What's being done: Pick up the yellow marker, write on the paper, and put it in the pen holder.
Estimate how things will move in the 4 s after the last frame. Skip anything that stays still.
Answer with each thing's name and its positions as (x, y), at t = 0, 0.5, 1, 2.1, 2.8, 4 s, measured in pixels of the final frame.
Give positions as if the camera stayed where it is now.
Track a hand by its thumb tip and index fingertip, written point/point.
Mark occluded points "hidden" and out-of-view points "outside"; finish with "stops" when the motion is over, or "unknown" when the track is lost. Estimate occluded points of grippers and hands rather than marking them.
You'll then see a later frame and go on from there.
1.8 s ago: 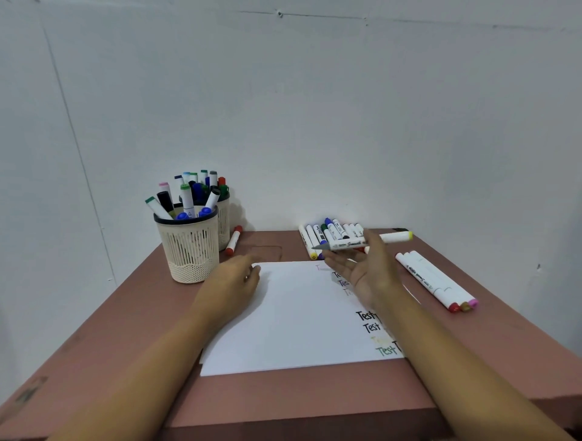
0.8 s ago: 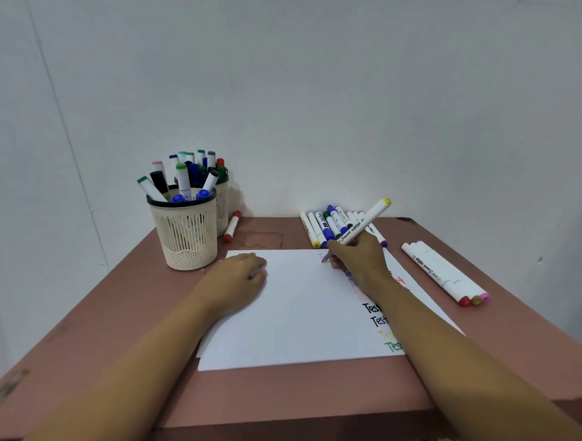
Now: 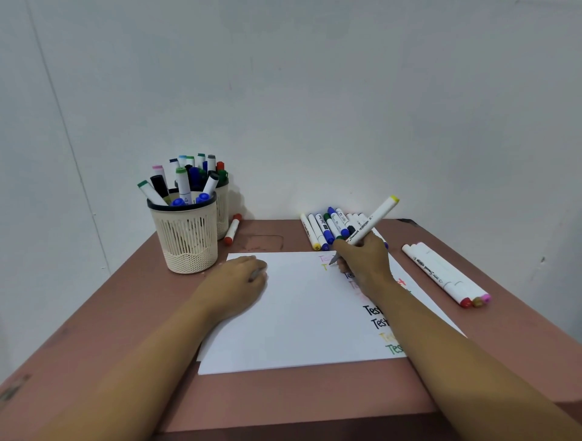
white marker with yellow ends: (366, 229) (361, 228) (365, 228) (366, 228) (369, 221) (329, 233)
left hand: (265, 267)/(269, 263) (265, 267)/(267, 265) (265, 267)/(268, 261) (262, 268)/(260, 263) (275, 247)/(262, 262) (289, 254)/(291, 268)
right hand: (335, 244)/(342, 246) (333, 247)/(340, 249) (336, 245)/(343, 245) (340, 242)/(346, 243) (341, 227)/(341, 235) (295, 241)/(301, 249)

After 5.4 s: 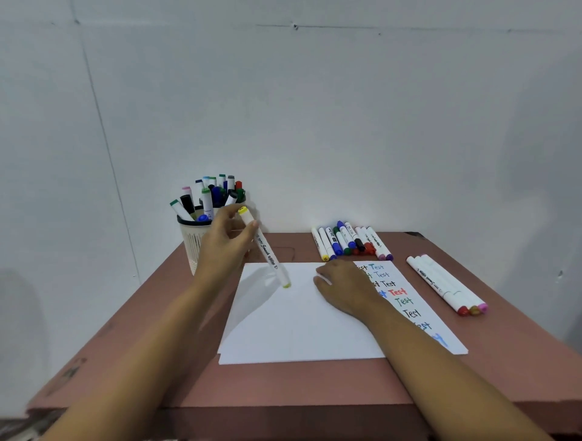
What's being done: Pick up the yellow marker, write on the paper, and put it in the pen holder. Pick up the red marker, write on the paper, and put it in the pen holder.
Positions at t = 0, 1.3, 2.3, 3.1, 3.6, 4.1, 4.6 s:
white marker with yellow ends: (265, 247) hidden (199, 207) stops
white marker with red cap: (248, 241) (248, 241) (248, 241) (280, 224) (309, 255) stops
left hand: (255, 219)/(248, 207) (214, 194)/(217, 187) (283, 285)/(277, 281) (281, 283)/(279, 276) (299, 267)/(297, 252) (303, 266)/(296, 267) (312, 263)/(299, 269)
right hand: (317, 274)/(318, 269) (316, 272)/(316, 264) (269, 237)/(261, 239) (287, 216)/(282, 216) (329, 240)/(321, 244) (309, 243)/(311, 260) (308, 242)/(310, 260)

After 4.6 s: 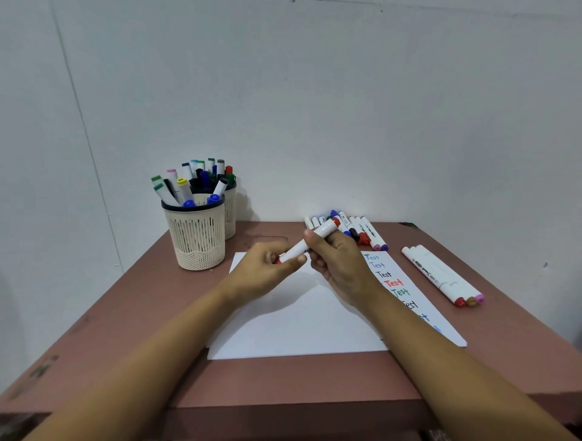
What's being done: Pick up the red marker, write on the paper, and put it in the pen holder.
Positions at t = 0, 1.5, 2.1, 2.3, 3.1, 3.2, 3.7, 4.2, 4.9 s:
white marker with red cap: (307, 243) (308, 236) (363, 234) (357, 234) (354, 238) (352, 239) (355, 238) stops
left hand: (307, 252)/(293, 259) (306, 255)/(300, 245) (264, 263)/(260, 267) stops
right hand: (304, 231)/(305, 249) (318, 213)/(312, 227) (344, 246)/(347, 245) (338, 245)/(342, 242) (331, 251)/(337, 250) (331, 252)/(335, 251) (330, 251)/(339, 252) (332, 248)/(339, 249) (334, 248)/(343, 252)

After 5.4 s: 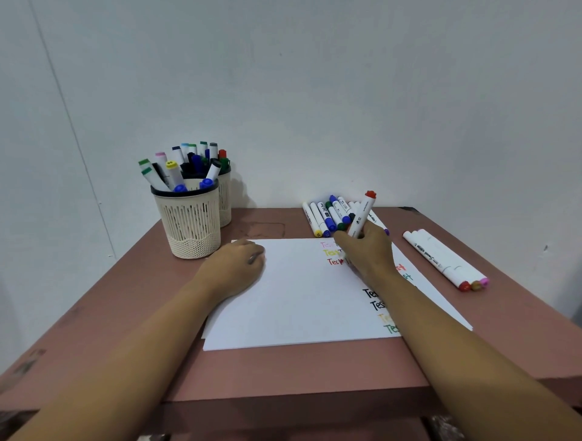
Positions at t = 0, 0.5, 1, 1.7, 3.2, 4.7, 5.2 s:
white marker with red cap: (359, 221) (367, 222) (362, 216) (336, 222) (315, 233) (258, 224) (242, 199)
left hand: (261, 250)/(264, 249) (252, 252)/(262, 235) (267, 235)/(264, 239) (291, 251)/(287, 228) (287, 218)/(285, 252) (258, 202)/(251, 200) (242, 172)/(230, 156)
right hand: (335, 233)/(344, 237) (343, 228)/(350, 230) (341, 223)/(345, 229) (311, 225)/(311, 233) (328, 210)/(342, 235) (321, 232)/(317, 231) (312, 251)/(311, 242)

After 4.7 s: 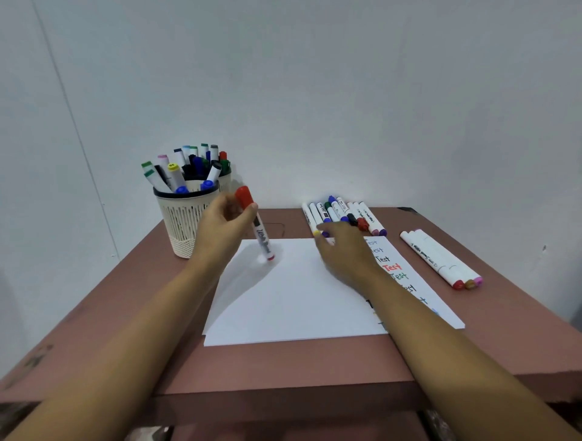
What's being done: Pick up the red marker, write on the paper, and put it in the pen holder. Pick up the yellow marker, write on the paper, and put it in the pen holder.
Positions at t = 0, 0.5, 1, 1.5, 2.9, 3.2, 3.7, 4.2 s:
white marker with red cap: (257, 225) (242, 200) (188, 130) hidden (193, 184) stops
white marker with yellow ends: (310, 219) (310, 219) (310, 219) (310, 219) (308, 214) (312, 204) (316, 228) (332, 229)
left hand: (257, 202)/(250, 200) (241, 173)/(230, 158) (189, 100)/(169, 73) (198, 179)/(193, 179) (281, 252)/(273, 252) (267, 236)/(264, 248) (291, 244)/(288, 221) (303, 246)/(286, 256)
right hand: (320, 232)/(315, 231) (311, 250)/(310, 241) (311, 250)/(310, 247) (311, 250)/(309, 241) (322, 223)/(314, 208) (331, 199)/(329, 204) (352, 215)/(340, 213) (307, 227)/(312, 236)

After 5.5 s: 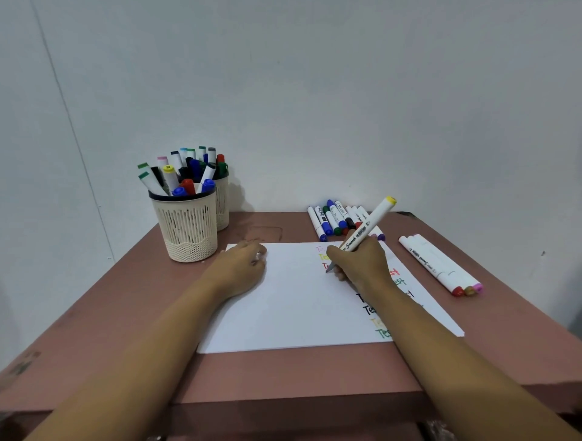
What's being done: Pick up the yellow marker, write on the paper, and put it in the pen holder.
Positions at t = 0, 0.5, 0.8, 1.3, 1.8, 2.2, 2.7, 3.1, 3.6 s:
white marker with yellow ends: (363, 233) (364, 233) (362, 233) (366, 232) (369, 231) (370, 231) (369, 229) (372, 230) (399, 220)
left hand: (260, 256)/(265, 250) (262, 255)/(266, 251) (262, 255)/(266, 251) (261, 257)/(266, 251) (262, 256)/(266, 252) (263, 255)/(266, 251) (262, 256)/(266, 252) (261, 256)/(266, 250) (276, 241)/(278, 238)
right hand: (333, 253)/(339, 254) (334, 250)/(342, 254) (334, 252)/(347, 253) (338, 251)/(348, 252) (340, 249)/(348, 252) (341, 249)/(350, 250) (345, 246)/(354, 249) (347, 244)/(355, 248) (356, 210)/(356, 232)

